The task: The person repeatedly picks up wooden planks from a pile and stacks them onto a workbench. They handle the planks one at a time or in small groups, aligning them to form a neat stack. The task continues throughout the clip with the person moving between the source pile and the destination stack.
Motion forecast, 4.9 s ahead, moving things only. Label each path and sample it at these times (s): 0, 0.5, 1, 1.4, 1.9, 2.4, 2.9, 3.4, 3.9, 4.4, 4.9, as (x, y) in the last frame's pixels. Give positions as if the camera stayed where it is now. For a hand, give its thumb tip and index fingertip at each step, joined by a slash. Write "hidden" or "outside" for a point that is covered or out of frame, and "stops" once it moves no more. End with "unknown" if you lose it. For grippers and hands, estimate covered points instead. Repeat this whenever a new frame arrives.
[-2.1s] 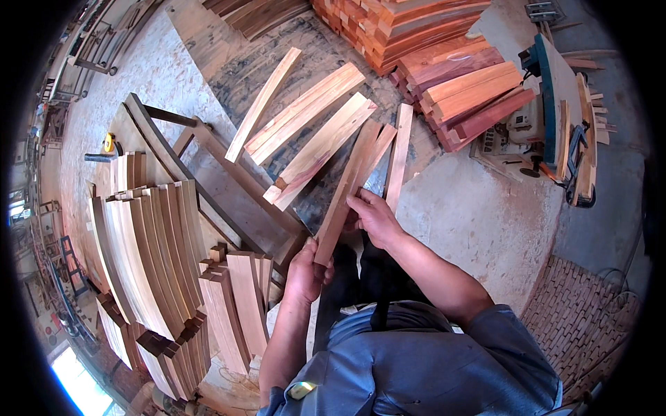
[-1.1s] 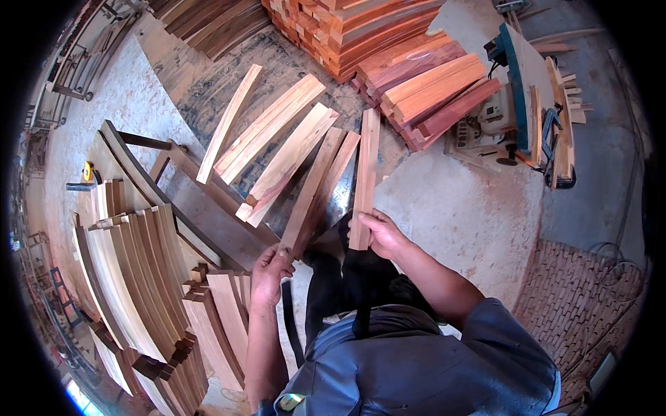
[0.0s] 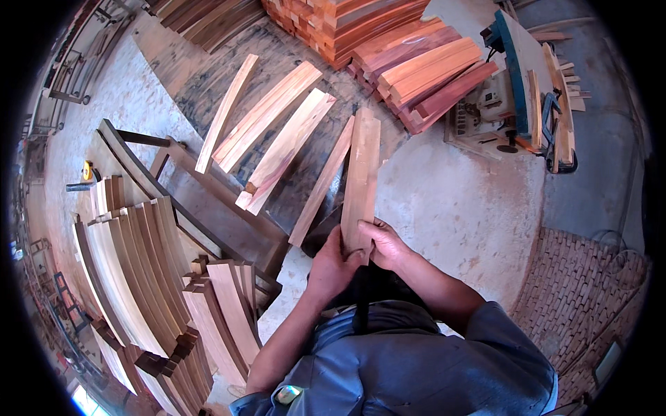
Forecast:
brown wooden plank: (355, 185) (367, 189) (365, 183) (354, 163) (350, 147) stops
pale pinkish wooden plank: (369, 185) (371, 187) (376, 185) (368, 165) (362, 147) stops
reddish-tan wooden plank: (323, 182) (323, 182) (318, 176) (280, 221) (284, 175) (334, 141) (332, 111) (323, 124) (239, 181) (210, 216) (165, 203)
golden-tan wooden plank: (271, 121) (271, 121) (271, 121) (271, 121) (271, 121) (275, 118) (278, 123) (292, 157) (294, 169) (277, 159) (250, 175)
left hand: (363, 253)/(342, 224) (361, 264)/(351, 231) (314, 228)/(313, 227) (301, 260)/(308, 255) (328, 241)/(316, 228) (239, 170)/(224, 159) (243, 175)/(230, 171) (282, 216)/(297, 221) (329, 252)/(322, 238) (334, 255)/(316, 239) (327, 255)/(311, 235)
right hand: (360, 220)/(352, 216) (359, 193)/(362, 195) (360, 186)/(375, 183) (346, 167)/(377, 140) (320, 203)/(320, 191) (351, 184)/(349, 171) (348, 170)/(342, 167) (333, 154)/(325, 159) (302, 179)/(291, 175) (305, 145)/(265, 181) (272, 157)/(245, 196)

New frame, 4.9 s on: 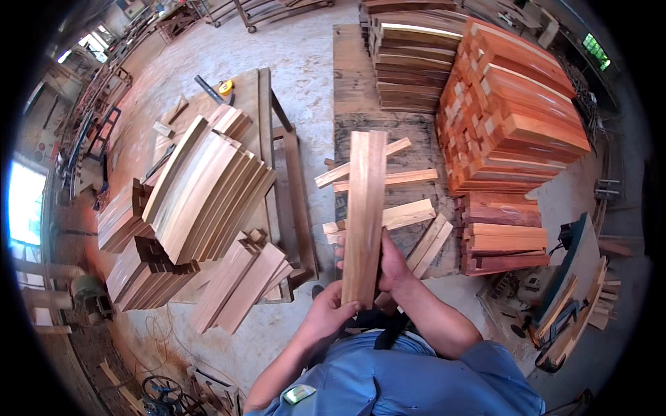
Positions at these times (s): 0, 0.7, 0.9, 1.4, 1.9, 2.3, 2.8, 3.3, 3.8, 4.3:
reddish-tan wooden plank: (371, 219) (381, 211) (367, 213) (339, 239) (278, 272) (188, 255) (257, 291) (354, 295) (432, 299) (439, 294)
golden-tan wooden plank: (356, 219) (370, 206) (358, 207) (339, 223) (274, 259) (175, 251) (263, 280) (361, 288) (420, 303) (429, 298)
light orange-streaked wooden plank: (388, 179) (388, 179) (388, 179) (388, 179) (388, 179) (388, 179) (388, 179) (388, 179) (396, 180) (396, 191)
left hand: (361, 304)/(360, 285) (371, 300)/(349, 266) (368, 299)/(334, 261) (324, 305)/(291, 267) (266, 320)/(240, 293) (183, 297)/(158, 273) (243, 307)/(234, 275) (330, 291)/(342, 261) (355, 190)/(356, 178) (358, 203)/(353, 193)
right hand: (383, 224)/(347, 230) (392, 233)/(361, 236) (375, 246)/(354, 238) (324, 291)/(321, 263) (294, 302)/(289, 280) (322, 295)/(326, 281) (295, 318)/(292, 274) (361, 321)/(380, 296) (418, 332)/(438, 316) (429, 325)/(448, 307)

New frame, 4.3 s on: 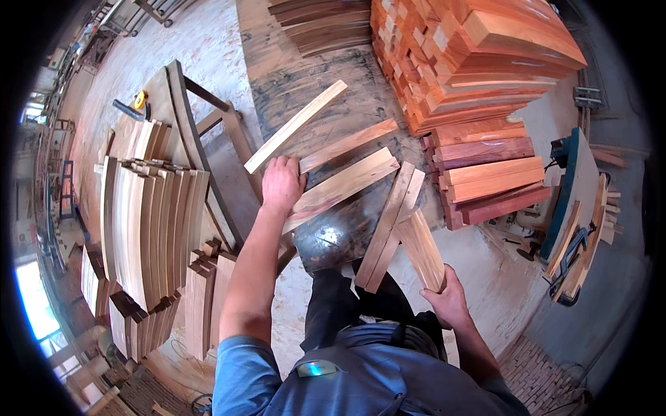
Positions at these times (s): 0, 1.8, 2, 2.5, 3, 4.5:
reddish-tan wooden plank: (427, 253) (352, 280) (349, 280) (373, 270) (427, 274) (431, 255)
golden-tan wooden plank: (417, 257) (345, 280) (343, 280) (364, 271) (418, 275) (423, 257)
light orange-streaked wooden plank: (343, 147) (130, 340) (131, 338) hidden hidden hidden
left hand: (303, 174)/(294, 165) (139, 342)/(127, 336) (141, 340)/(127, 336) (142, 336)/(125, 330) (280, 238)/(273, 227) (290, 229)/(293, 225)
right hand: (422, 292)/(441, 265) (352, 308)/(361, 284) (351, 309)/(360, 287) (366, 301)/(382, 275) (413, 295)/(431, 275) (423, 278)/(434, 259)

